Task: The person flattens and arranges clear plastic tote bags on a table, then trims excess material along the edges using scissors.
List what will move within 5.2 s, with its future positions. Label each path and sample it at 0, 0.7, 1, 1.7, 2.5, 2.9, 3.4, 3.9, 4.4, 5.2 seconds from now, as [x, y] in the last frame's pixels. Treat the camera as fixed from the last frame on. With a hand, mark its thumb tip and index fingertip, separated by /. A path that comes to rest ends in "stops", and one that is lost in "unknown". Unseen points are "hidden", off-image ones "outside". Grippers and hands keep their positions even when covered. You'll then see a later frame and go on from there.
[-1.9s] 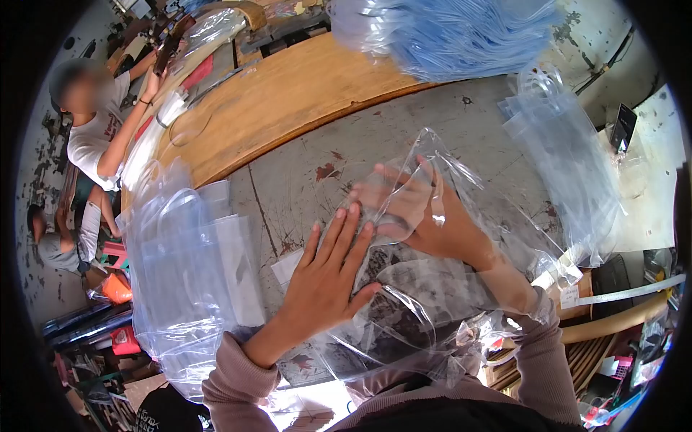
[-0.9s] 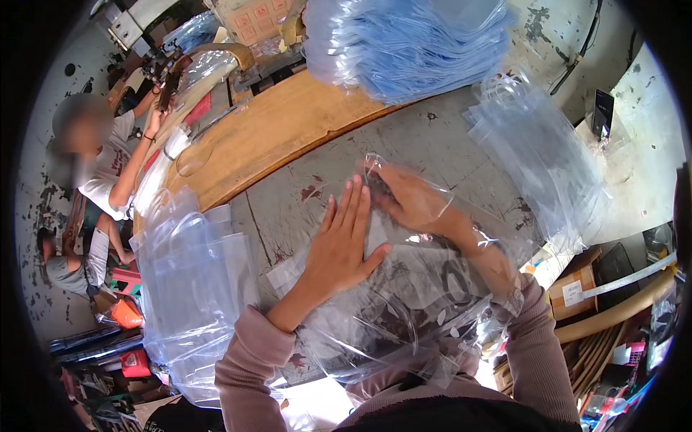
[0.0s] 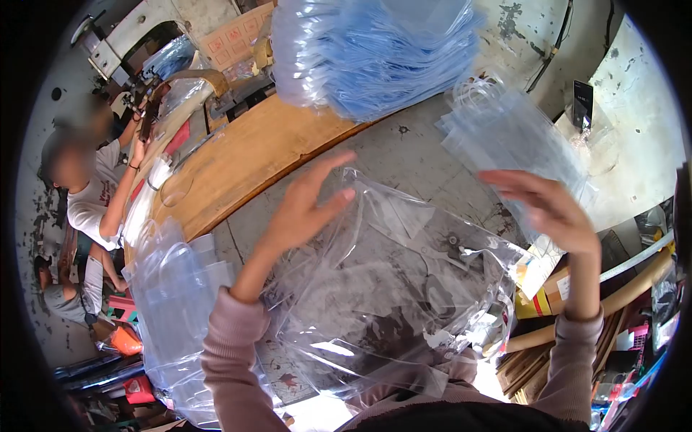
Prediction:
clear plastic tote bag: [398, 281] [385, 289] [380, 286] [395, 302] [380, 297] [396, 307] [388, 302] [387, 305] [405, 289] [544, 176]
left hand: [348, 189]/[337, 141] [353, 192]/[342, 190] [344, 194]/[333, 190] [379, 237]/[368, 205] [314, 288]/[299, 245] [376, 298]/[358, 242] [364, 304]/[353, 251] [301, 286]/[280, 253] [310, 262]/[306, 224] [540, 170]/[528, 135]
right hand: [527, 215]/[492, 176] [426, 233]/[411, 219] [424, 225]/[410, 205] [419, 238]/[429, 215] [435, 200]/[431, 196] [373, 269]/[362, 223] [394, 267]/[381, 205] [401, 227]/[395, 186] [492, 208]/[486, 183] [588, 210]/[581, 202]

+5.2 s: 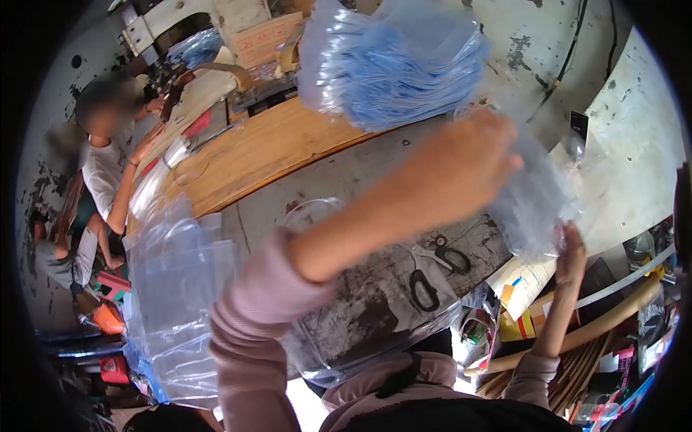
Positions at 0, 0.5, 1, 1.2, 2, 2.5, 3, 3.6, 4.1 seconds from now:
clear plastic tote bag: [528, 189] [521, 185] [510, 189] [509, 190] [507, 186] stops
clear plastic tote bag: [362, 302] [362, 302] [362, 302] [362, 302] [362, 302] [362, 302] [341, 282] [345, 282] [341, 264]
left hand: [512, 167]/[504, 141] [508, 216]/[509, 193] [505, 213]/[497, 169] [505, 218]/[498, 170] [506, 213]/[498, 170] [339, 267]/[336, 221] [319, 339]/[280, 318] [334, 378]/[299, 356] [315, 354]/[258, 328]
right hand: [572, 226]/[566, 220] [569, 236]/[576, 255] [510, 152]/[513, 131] [509, 160]/[516, 136] [547, 188]/[558, 176] [422, 292]/[443, 232] [407, 244]/[411, 218] [417, 287]/[412, 266] [374, 280]/[371, 244]

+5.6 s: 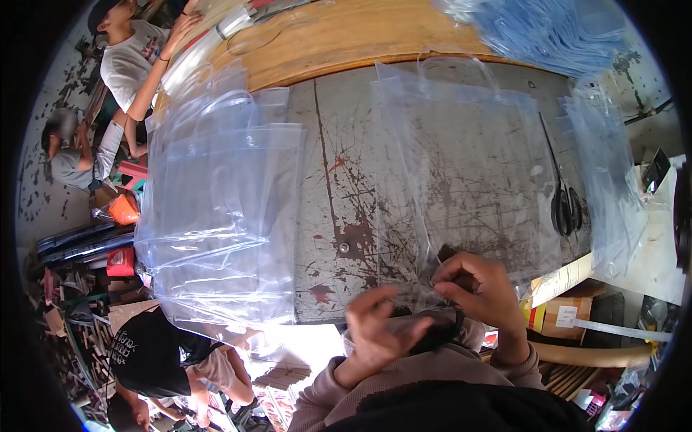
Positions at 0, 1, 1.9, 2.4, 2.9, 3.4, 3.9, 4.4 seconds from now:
clear plastic tote bag: [470, 189] [415, 190] [351, 202] [338, 197] [340, 199] [337, 196] [343, 189] [345, 192]
black-handled scissors: [561, 184] [561, 184] [561, 184] [561, 184] [561, 184] [568, 181] [504, 285] [491, 289]
left hand: [421, 308]/[388, 298] [330, 341]/[349, 284] [457, 274]/[429, 232] [458, 275]/[430, 232] [457, 277]/[437, 232] [457, 278]/[453, 266] [458, 284]/[458, 274] [455, 281]/[456, 273]
right hand: [436, 290]/[442, 279] [383, 323]/[387, 314] [498, 260]/[498, 251] [473, 257]/[468, 260] [540, 215]/[543, 207] [566, 210]/[575, 189] [472, 331]/[502, 293] [462, 328]/[490, 294]

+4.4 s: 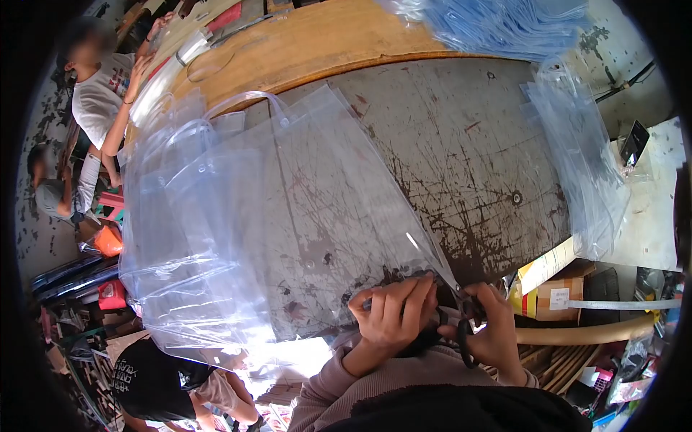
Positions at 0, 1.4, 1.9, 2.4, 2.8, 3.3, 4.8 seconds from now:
clear plastic tote bag: [305, 211] hidden [300, 211] [316, 219] [321, 221] stops
black-handled scissors: [457, 294] [458, 294] [462, 288] [510, 221] stops
right hand: [439, 331]/[465, 295] [447, 339]/[456, 311] [454, 334]/[458, 306] [512, 265]/[529, 225] [474, 281]/[479, 258] [449, 278]/[448, 269] [493, 319]/[504, 308]

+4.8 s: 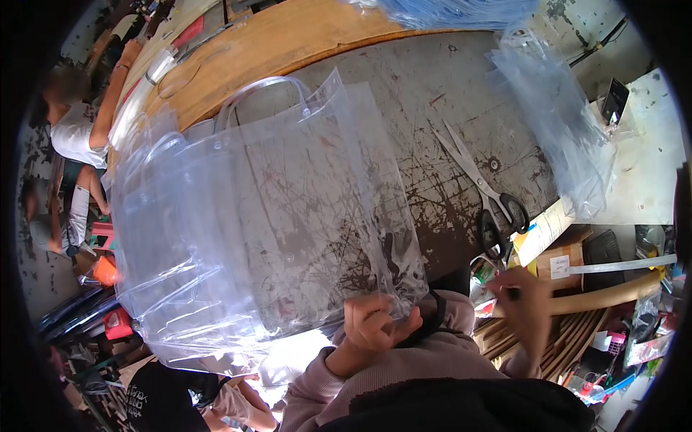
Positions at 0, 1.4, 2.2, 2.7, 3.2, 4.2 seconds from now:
clear plastic tote bag: [297, 214] [316, 206] [314, 199] stops
black-handled scissors: [487, 191] [485, 189] [483, 250] [471, 283] [469, 274] [468, 272]
left hand: [419, 307]/[387, 313] [421, 290]/[444, 280] [423, 286]/[442, 277] [422, 286]/[444, 272] [431, 288]/[439, 272] [427, 285]/[448, 274]
right hand: [487, 292]/[497, 280] [504, 222]/[515, 193] [492, 300]/[496, 249] [457, 318]/[484, 285] [458, 325]/[465, 289] [462, 323]/[465, 292]

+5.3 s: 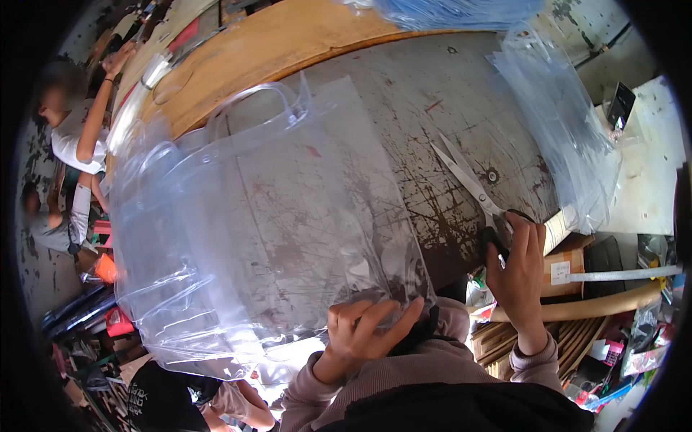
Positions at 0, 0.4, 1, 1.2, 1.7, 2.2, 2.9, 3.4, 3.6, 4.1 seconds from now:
clear plastic tote bag: [297, 216] [292, 224] [289, 224] [291, 226] [348, 218] [335, 220] [356, 206] [368, 195] stops
thin clear plastic strip: hidden hidden hidden [429, 260] [516, 139] hidden hidden hidden hidden hidden
left hand: [404, 310]/[420, 302] [406, 311]/[411, 303] [403, 315]/[403, 310] [398, 330]/[401, 329] [382, 359]/[378, 360] [381, 353]/[371, 353] [301, 296]/[244, 277] [347, 300]/[329, 280] [351, 307]/[339, 290] [343, 315]/[336, 316]
right hand: [497, 246]/[510, 213] [464, 293]/[456, 277] [440, 326]/[430, 314] [460, 249]/[454, 238] [589, 27]/[592, 25] unknown

